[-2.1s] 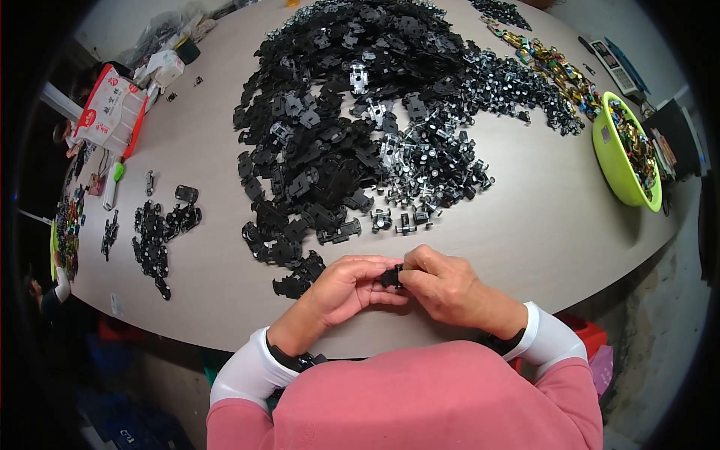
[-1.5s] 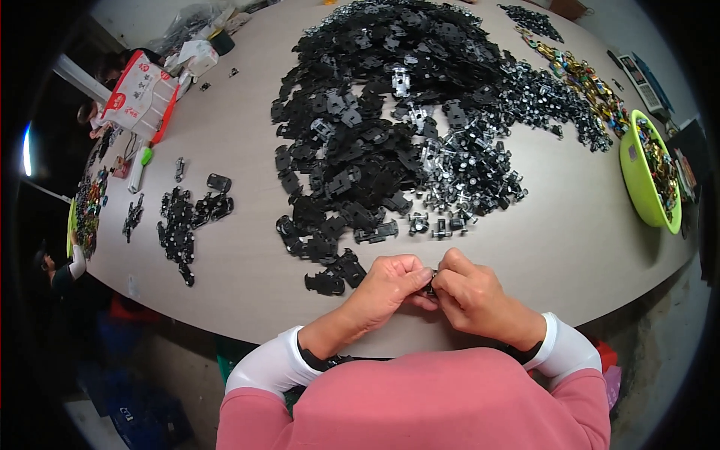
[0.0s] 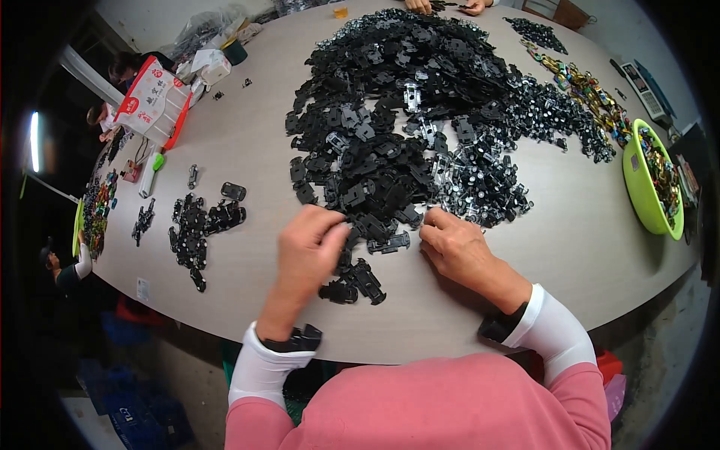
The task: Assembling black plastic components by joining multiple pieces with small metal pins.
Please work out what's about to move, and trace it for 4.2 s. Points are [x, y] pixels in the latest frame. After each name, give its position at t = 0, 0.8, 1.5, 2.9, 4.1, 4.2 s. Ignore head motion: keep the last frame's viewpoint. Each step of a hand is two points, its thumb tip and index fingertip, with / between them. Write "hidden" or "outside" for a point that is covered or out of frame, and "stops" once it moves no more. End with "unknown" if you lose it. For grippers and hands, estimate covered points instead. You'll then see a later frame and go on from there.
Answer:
black plastic toy car chassis: [389, 242] [407, 254] [379, 270] [430, 280] [387, 282] [390, 283]
small wheel and axle piece: [426, 228] [427, 279] [417, 284] [444, 282] hidden hidden
left hand: [337, 229]/[333, 220] [400, 265]/[408, 261] [387, 254]/[384, 225] [426, 269]/[430, 264] [383, 271]/[388, 274] [388, 273]/[392, 275]
right hand: [425, 250]/[429, 239] [445, 268]/[436, 262] [430, 272]/[427, 268] [442, 294]/[443, 275] [450, 292]/[448, 285] [454, 290]/[452, 284]

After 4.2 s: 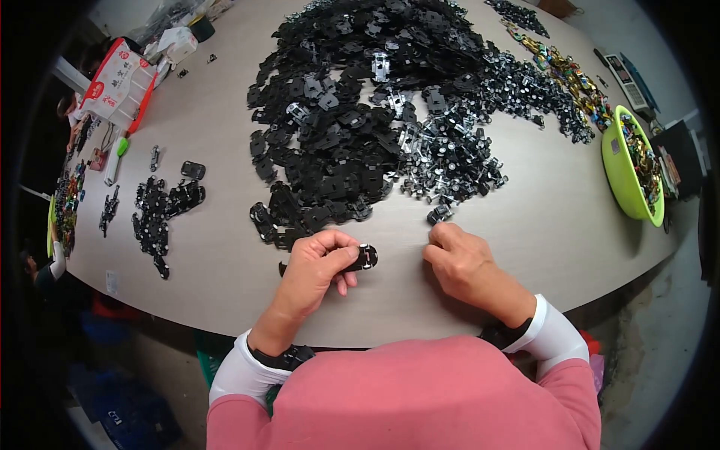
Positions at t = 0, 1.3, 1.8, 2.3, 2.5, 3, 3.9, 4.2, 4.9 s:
black plastic toy car chassis: [358, 258] [393, 264] [400, 274] [404, 272] [407, 274] [402, 268] [201, 196] stops
black plastic toy car chassis: hidden hidden [321, 257] [321, 257] [321, 257] [321, 257] [321, 257] [368, 264] [415, 258]
small wheel and axle piece: hidden [452, 242] [409, 271] [410, 271] [411, 274] hidden hidden hidden hidden
left hand: [355, 247]/[360, 249] [393, 257]/[395, 257] [390, 248]/[413, 259] [394, 262]/[402, 271] [399, 268]/[406, 277] [409, 276]/[403, 276] [282, 242]/[281, 233] [363, 271]/[370, 258] [420, 261]/[417, 255]
right hand: [427, 266]/[424, 259] [458, 248]/[465, 240] [418, 282]/[418, 274] [421, 279]/[421, 278] [421, 280]/[423, 281] [413, 289]/[410, 277] [445, 269]/[455, 257] [444, 268]/[446, 252] [429, 275]/[430, 251]

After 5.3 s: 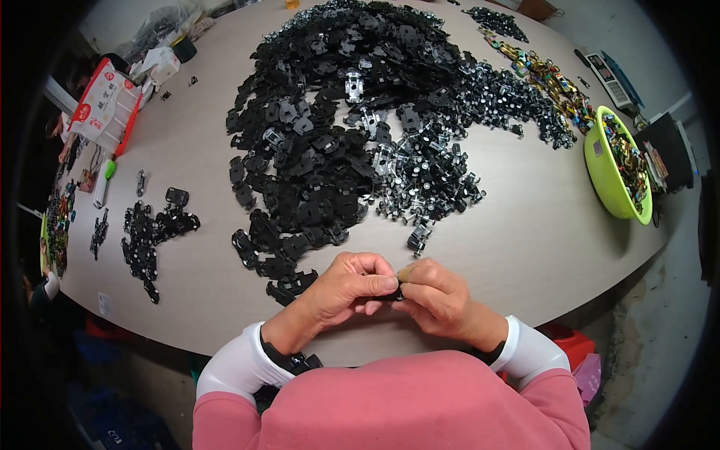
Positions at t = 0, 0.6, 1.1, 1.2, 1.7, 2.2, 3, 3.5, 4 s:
black plastic toy car chassis: [390, 291] [352, 235] [351, 243] [357, 244] [374, 249] [379, 263] [368, 261] [161, 224] [178, 223]
black plastic toy car chassis: hidden hidden hidden hidden hidden hidden [291, 284] [291, 284] [308, 279]
small wheel and axle piece: [419, 237] [403, 254] [391, 265] [394, 264] [408, 255] [397, 257] hidden hidden hidden
left hand: [393, 278]/[390, 284] [351, 219]/[351, 225] [346, 227]/[347, 231] [351, 227]/[351, 233] [367, 228]/[378, 239] [366, 242]/[386, 252] [391, 260]/[378, 261] [163, 212]/[158, 225] [314, 288]/[311, 274]
right hand: [395, 302]/[399, 289] [416, 265]/[409, 259] [402, 274]/[400, 270] [402, 276]/[402, 272] [418, 262]/[413, 257] [403, 268]/[398, 262] [393, 272]/[373, 249] [432, 241]/[427, 239] [416, 261]/[412, 253]

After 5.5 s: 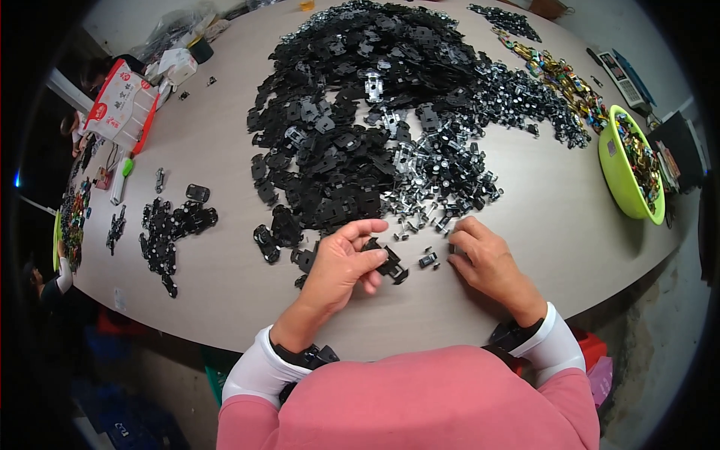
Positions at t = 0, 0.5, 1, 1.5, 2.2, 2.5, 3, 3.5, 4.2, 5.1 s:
black plastic toy car chassis: [386, 261] [406, 275] [409, 284] [390, 270] [394, 278] [400, 277] [399, 285] [348, 258] [196, 237] [196, 237]
black chassis with wheels: [267, 244] [267, 244] [267, 244] [267, 244] [267, 244] [267, 244] [267, 244] [267, 244] [265, 244] [225, 229]
small wheel and axle piece: [429, 260] [429, 260] [429, 260] [429, 260] [406, 273] [412, 275] [403, 283] hidden hidden hidden
left hand: [385, 254]/[384, 228] [405, 266]/[408, 264] [407, 266]/[415, 276] [383, 253]/[390, 260] [385, 255]/[406, 267] [389, 265]/[401, 272] [393, 269]/[397, 284] [346, 263]/[331, 253] [261, 247]/[247, 245] [228, 231]/[220, 222]
right hand: [454, 257]/[453, 242] [421, 287]/[412, 268] [423, 298]/[427, 291] [439, 260]/[444, 248] [414, 278]/[406, 271] [421, 280]/[416, 275] [413, 290]/[412, 290] [423, 284]/[416, 270] [434, 239]/[436, 238] [434, 267]/[432, 262]

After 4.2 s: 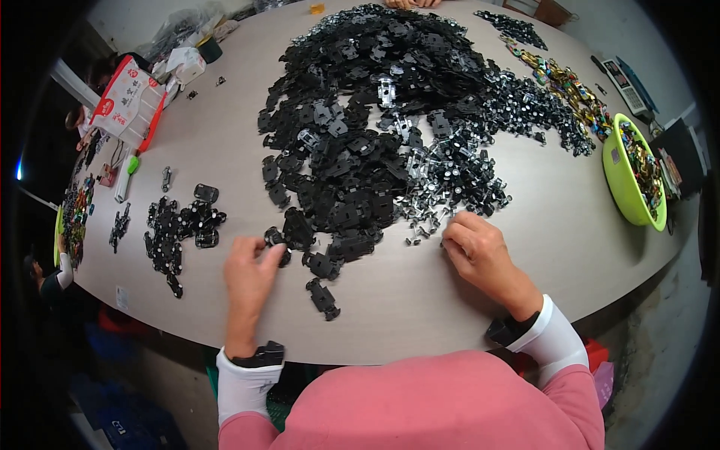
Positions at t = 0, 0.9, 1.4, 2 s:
black plastic toy car chassis: [323, 299] [323, 299] [332, 298] [311, 272]
black chassis with wheels: [278, 245] [237, 228] [215, 218] [215, 218]
left hand: [274, 247]/[260, 245] [243, 231]/[234, 221] [343, 312]/[339, 292] [315, 280]/[306, 278]
right hand: [449, 244]/[451, 244] [447, 272]/[446, 267] [444, 281]/[448, 268] [446, 279]/[444, 266]

